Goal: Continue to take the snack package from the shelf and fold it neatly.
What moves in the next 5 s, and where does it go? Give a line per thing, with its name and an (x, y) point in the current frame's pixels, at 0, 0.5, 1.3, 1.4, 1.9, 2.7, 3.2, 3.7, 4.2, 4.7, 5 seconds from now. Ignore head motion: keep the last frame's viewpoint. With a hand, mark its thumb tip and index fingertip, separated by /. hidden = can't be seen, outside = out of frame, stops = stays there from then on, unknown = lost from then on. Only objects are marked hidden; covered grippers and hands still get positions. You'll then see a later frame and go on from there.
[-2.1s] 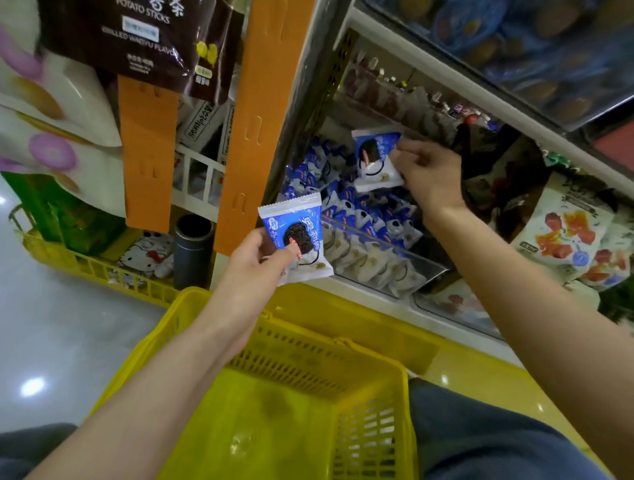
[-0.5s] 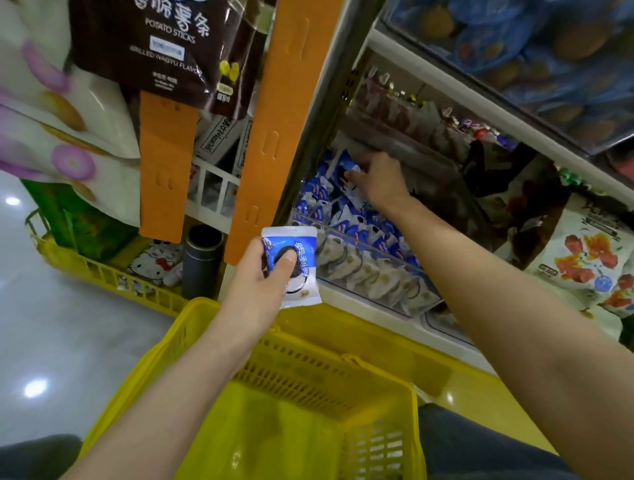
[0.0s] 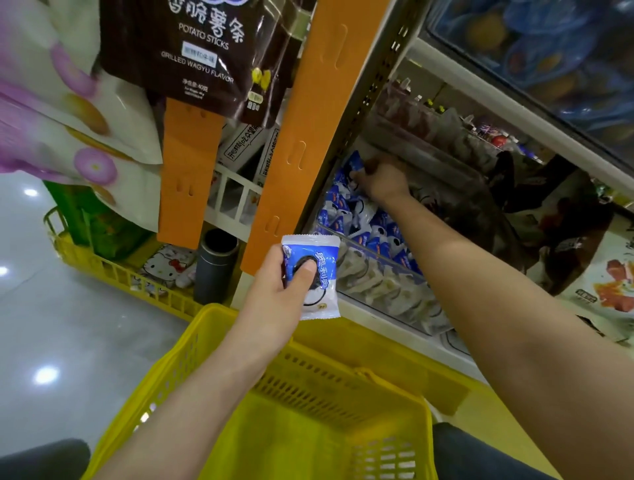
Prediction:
blue and white cookie packet: (354, 168) (357, 185) (362, 205) (363, 208) hidden hidden hidden hidden hidden hidden hidden
blue and white cookie packet: (311, 275) (312, 282) (319, 285) (319, 287) (320, 291) (317, 283) (329, 291) (352, 370) (349, 420) (365, 378) (348, 414)
left hand: (309, 258)/(310, 244) (312, 264)/(313, 251) (320, 266)/(319, 257) (319, 268)/(319, 256) (321, 272)/(321, 261) (315, 262)/(315, 250) (326, 272)/(328, 260) (351, 353)/(360, 343) (350, 372)/(346, 395) (355, 398)/(347, 378) (333, 385)/(341, 402)
right hand: (352, 170)/(361, 171) (352, 191)/(362, 192) (365, 204)/(364, 205) (362, 215)/(364, 210) (354, 231)/(357, 203) (358, 185)/(368, 186) (356, 178)/(356, 188) (381, 340)/(379, 325) (353, 390)/(354, 392) (392, 378)/(390, 377) (352, 451)/(360, 413)

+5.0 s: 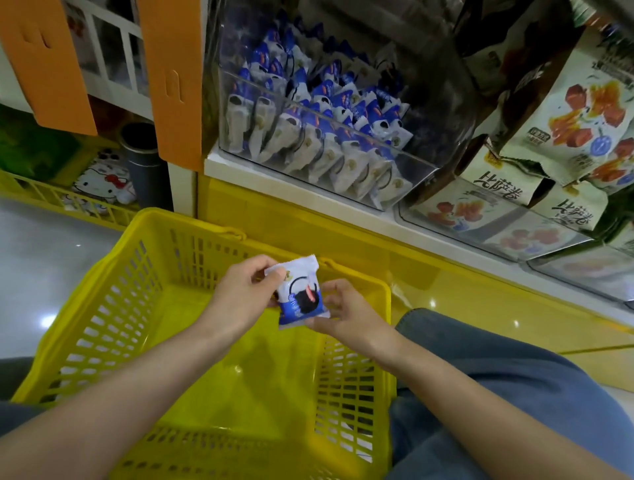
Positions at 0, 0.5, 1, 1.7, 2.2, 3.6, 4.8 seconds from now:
blue and white cookie packet: (298, 291) (303, 323) (294, 279) (300, 283) (310, 283) (290, 301) (312, 235)
left hand: (281, 267)/(286, 278) (297, 290)/(300, 305) (282, 262)/(306, 283) (285, 276)/(291, 263) (301, 287)/(305, 273) (280, 274)/(276, 288) (309, 237)/(313, 221)
right hand: (305, 322)/(314, 292) (301, 295)/(306, 299) (306, 293)/(309, 291) (304, 288)/(303, 275) (305, 285)/(307, 280) (281, 311)/(295, 278) (308, 242)/(317, 215)

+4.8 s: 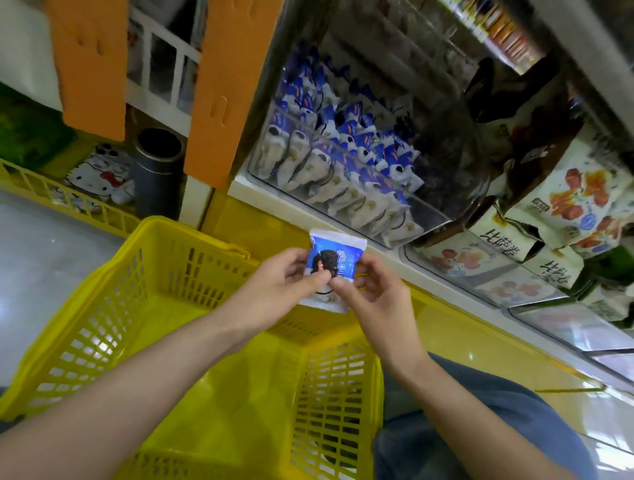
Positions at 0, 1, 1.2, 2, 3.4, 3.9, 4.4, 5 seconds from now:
blue and white cookie packet: (332, 269) (311, 225) (318, 237) (322, 339) (374, 90) (360, 116) (356, 114) hidden
blue and white cookie packet: hidden (354, 105) (382, 85) (353, 342) (359, 216) (359, 223) (354, 236) (344, 352)
left hand: (329, 271)/(332, 255) (309, 229)/(308, 210) (314, 239)/(312, 220) (342, 304)/(359, 324) (362, 195)/(359, 193) (361, 204)/(362, 195) (359, 218)/(361, 200) (356, 346)/(354, 330)
right hand: (329, 276)/(340, 252) (340, 112)/(353, 121) (376, 91)/(380, 100) (359, 347)/(355, 343) (385, 97)/(383, 107) (358, 124)/(365, 127) (360, 92)/(358, 114) (360, 328)/(358, 322)

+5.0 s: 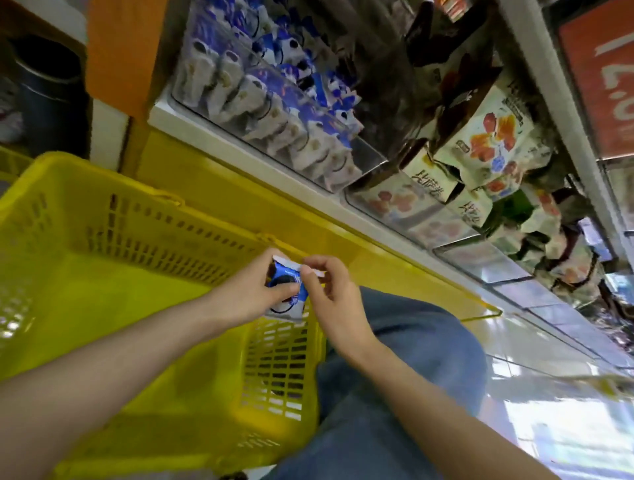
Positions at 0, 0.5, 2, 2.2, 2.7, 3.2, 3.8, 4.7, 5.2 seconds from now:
blue and white cookie packet: (287, 290) (256, 339) (254, 316) (248, 315) (252, 329) (247, 307) (240, 291) (236, 302) (235, 315)
left hand: (299, 283)/(296, 269) (258, 303)/(255, 313) (242, 288)/(248, 297) (244, 288)/(246, 301) (249, 289)/(248, 302) (262, 310)/(248, 288) (254, 285)/(250, 274) (241, 290)/(231, 275) (245, 305)/(236, 287)
right hand: (302, 266)/(301, 262) (272, 301)/(273, 328) (257, 301)/(256, 292) (260, 292)/(254, 297) (255, 295)/(255, 296) (268, 283)/(256, 289) (248, 299)/(254, 283) (249, 298)/(246, 286) (250, 303)/(243, 296)

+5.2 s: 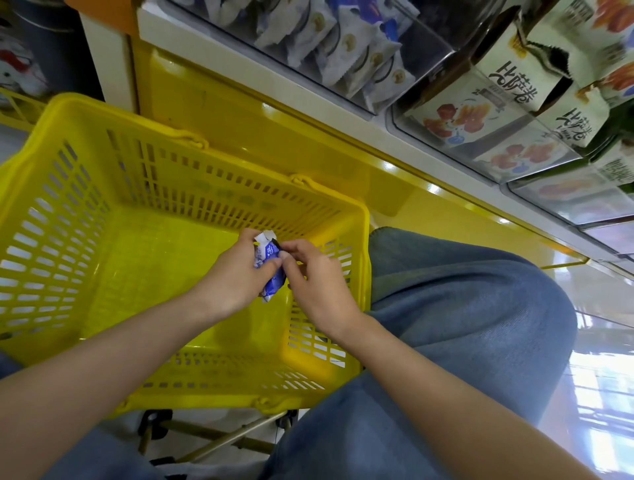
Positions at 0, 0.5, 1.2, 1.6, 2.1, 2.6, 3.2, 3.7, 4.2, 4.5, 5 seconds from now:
blue and white cookie packet: (269, 264) (267, 248) (298, 229) (341, 164) (311, 62) (307, 70) (300, 107) (297, 163) (339, 144) (392, 63) outside
blue and white cookie packet: hidden hidden hidden hidden hidden outside outside (324, 187) (302, 188) (287, 158) (267, 102)
left hand: (279, 254)/(270, 235) (278, 233)/(265, 224) (310, 224)/(296, 222) (349, 166)/(351, 143) (317, 52)/(316, 32) (319, 63)/(311, 33) (301, 89)/(310, 95) (293, 145)/(314, 149) (332, 159)/(347, 144) (302, 120)/(316, 119) (274, 75)/(279, 52)
right hand: (283, 251)/(277, 244) (281, 251)/(278, 236) (326, 213)/(310, 216) (375, 89)/(370, 147) outside outside outside (333, 191)/(330, 181) (338, 169)/(338, 149) (394, 66)/(393, 49) outside

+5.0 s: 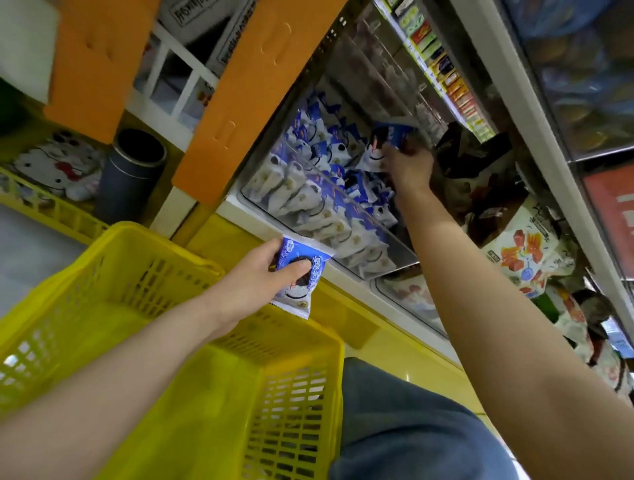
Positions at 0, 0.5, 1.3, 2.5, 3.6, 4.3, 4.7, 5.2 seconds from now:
blue and white cookie packet: (384, 145) (359, 152) hidden hidden hidden hidden hidden hidden
blue and white cookie packet: (300, 275) (295, 269) (286, 356) (291, 348) (276, 381) (276, 364) (269, 363) (237, 387)
left hand: (309, 259)/(315, 247) (303, 251)/(308, 236) (296, 346)/(295, 326) (280, 351)/(277, 336) (275, 349)/(267, 345) (285, 347)/(291, 342) (278, 348)/(275, 342) (242, 375)/(240, 372)
right hand: (387, 142)/(389, 144) (352, 144)/(351, 155) (321, 324)/(313, 316) (318, 344)/(314, 343) (290, 347)/(291, 355) (278, 362)/(277, 329) (276, 362)/(271, 342) (256, 380)/(250, 365)

